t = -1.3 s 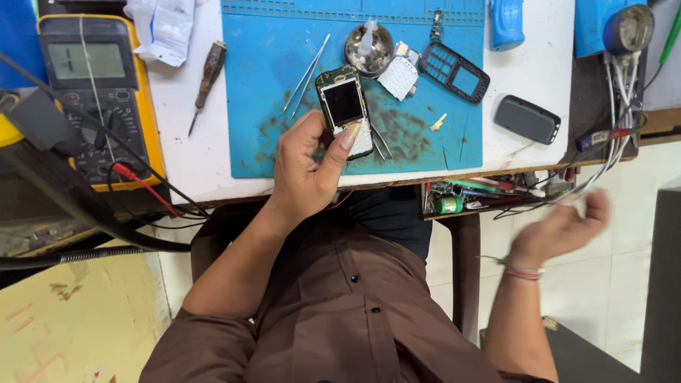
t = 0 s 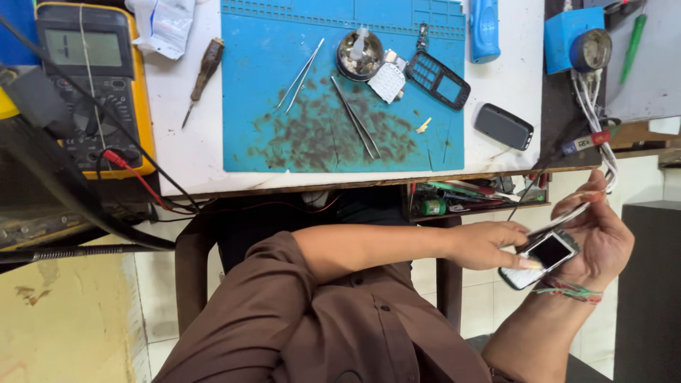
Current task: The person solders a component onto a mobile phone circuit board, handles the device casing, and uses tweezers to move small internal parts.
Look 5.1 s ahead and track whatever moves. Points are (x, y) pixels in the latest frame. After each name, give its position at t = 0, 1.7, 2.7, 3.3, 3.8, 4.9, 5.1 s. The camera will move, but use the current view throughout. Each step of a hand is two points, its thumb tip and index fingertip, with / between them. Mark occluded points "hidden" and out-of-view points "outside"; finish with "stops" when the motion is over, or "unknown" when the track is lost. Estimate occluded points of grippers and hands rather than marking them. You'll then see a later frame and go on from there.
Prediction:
opened keypad phone with exposed circuit board: (538, 259) (479, 241) (444, 225) (399, 216) (380, 206) (549, 306) (497, 310)
bunch of white charging cables: (588, 200) (576, 173) (576, 173) (576, 173) (576, 173) (536, 233) (508, 229)
thin black cable: (527, 194) (621, 173) hidden (574, 136) stops
left hand: (530, 265)/(531, 259) (465, 249)/(469, 254) (434, 231)/(448, 227) (391, 227)/(411, 216) (373, 221)/(387, 214) (518, 316)/(530, 313) (475, 319)/(487, 311)
right hand: (609, 195)/(598, 174) outside (658, 83)/(660, 87) (440, 237)/(431, 223) (415, 203)/(411, 196) (582, 321)/(507, 279) (537, 178)/(481, 159)

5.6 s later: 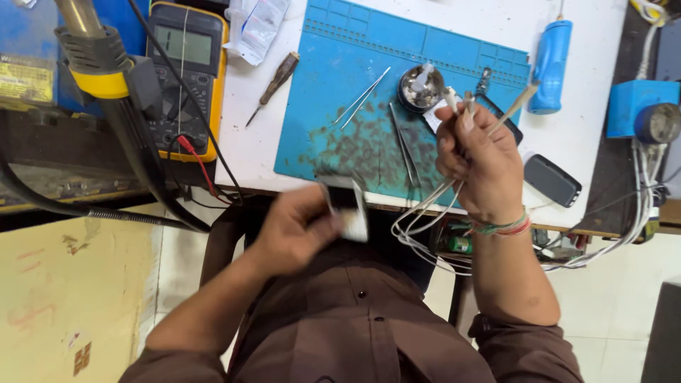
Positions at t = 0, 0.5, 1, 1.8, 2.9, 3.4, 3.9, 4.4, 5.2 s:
opened keypad phone with exposed circuit board: (345, 209) (356, 85) (355, 87) (374, 104) (391, 146) (388, 152) (388, 157) (391, 151) (383, 135)
bunch of white charging cables: (438, 197) (423, 201) (413, 218) (414, 213) (432, 207) (437, 205) (443, 209) (454, 209) (438, 213)
left hand: (349, 218)/(355, 205) (369, 107)/(373, 101) (361, 105)/(366, 95) (362, 117)/(391, 95) (379, 160)/(389, 123) (375, 168)/(389, 132) (372, 172)/(387, 141) (379, 163)/(392, 133) (382, 147)/(386, 127)
right hand: (470, 116)/(448, 116) (450, 138)/(409, 138) (452, 149)/(427, 142) (432, 129)/(435, 115) (454, 130)/(460, 120) (442, 131)/(443, 122) (454, 142)/(435, 134) (442, 126)/(435, 113) (416, 156)/(423, 149)

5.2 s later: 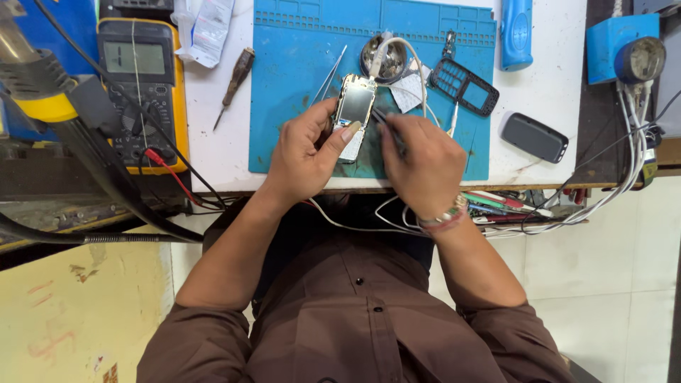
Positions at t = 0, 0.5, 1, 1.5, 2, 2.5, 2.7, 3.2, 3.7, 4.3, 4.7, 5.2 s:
opened keypad phone with exposed circuit board: (352, 117) (351, 120) (352, 119) (352, 119) (355, 117) (356, 119) (359, 117) (370, 122) (376, 125) (376, 124) (372, 122) (370, 123)
blue charging hub box with round tin: (623, 49) (623, 49) (623, 49) (614, 28) outside outside outside stops
left hand: (352, 128)/(354, 109) (352, 134)/(355, 114) (351, 134)/(357, 108) (348, 133)/(355, 106) (351, 134)/(355, 109) (352, 133)/(356, 101) (354, 133)/(358, 103) (363, 148)/(369, 113) (365, 147)/(371, 113) (366, 144)/(370, 110) (363, 142)/(369, 110) (364, 144)/(362, 113)
right hand: (389, 134)/(394, 126) outside/(638, 73) (646, 66)/(633, 63) (595, 59)/(629, 37) outside outside (496, 70)/(497, 75) (380, 135)/(375, 129) (380, 135)/(378, 131) (380, 135)/(379, 128) (473, 125)/(435, 135) (368, 105)/(437, 28)

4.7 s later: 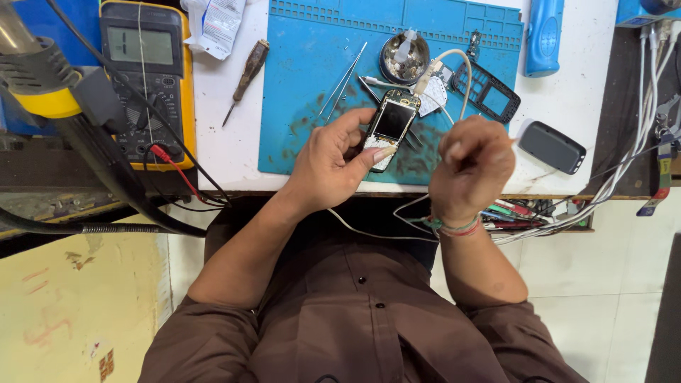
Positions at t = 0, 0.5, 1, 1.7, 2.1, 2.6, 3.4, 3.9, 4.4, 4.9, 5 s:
left hand: (380, 150)/(387, 116) (379, 152)/(380, 118) (377, 152)/(383, 117) (378, 153)/(387, 117) (378, 153)/(388, 121) (378, 156)/(390, 123) (374, 151)/(378, 118) (371, 165)/(372, 142) stops
right hand: (501, 144)/(457, 148) (389, 114)/(473, 38) (393, 121)/(469, 46) (407, 100)/(493, 31) (401, 121)/(485, 42) (416, 144)/(425, 135) (447, 147)/(459, 142) (384, 171)/(412, 128) (368, 180)/(396, 112) stops

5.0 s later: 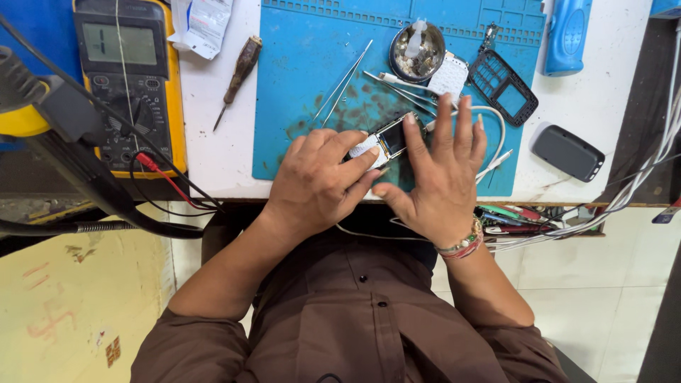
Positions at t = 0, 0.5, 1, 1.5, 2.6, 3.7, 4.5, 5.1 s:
right hand: (370, 192)/(404, 121) (371, 193)/(399, 130) (369, 194)/(396, 127) (366, 197)/(390, 128) (373, 174)/(397, 129) (372, 194)/(395, 139) (377, 174)/(422, 116) (417, 167)/(446, 137)

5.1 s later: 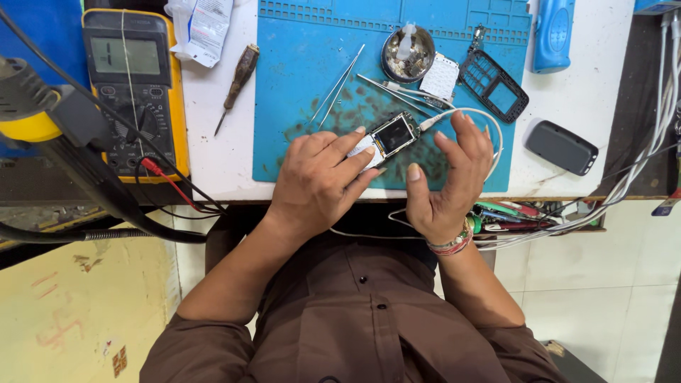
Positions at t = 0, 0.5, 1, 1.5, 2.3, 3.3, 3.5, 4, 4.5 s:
opened keypad phone with exposed circuit board: (383, 143) (386, 143) (386, 141) (387, 140) (415, 147) (424, 140) (424, 136) (443, 159) (445, 156)
left hand: (374, 173)/(372, 150) (376, 169)/(374, 153) (376, 169)/(374, 152) (391, 164)/(394, 132) (386, 146)/(407, 139) (406, 155)/(417, 133) (406, 154)/(416, 131) (440, 192)/(431, 155) (436, 190)/(429, 153)
right hand: (412, 164)/(439, 133) (416, 164)/(437, 144) (416, 164)/(436, 147) (413, 166)/(434, 152) (402, 185)/(440, 147) (408, 165)/(433, 164) (412, 165)/(429, 161) (414, 175)/(493, 184) (411, 175)/(463, 157)

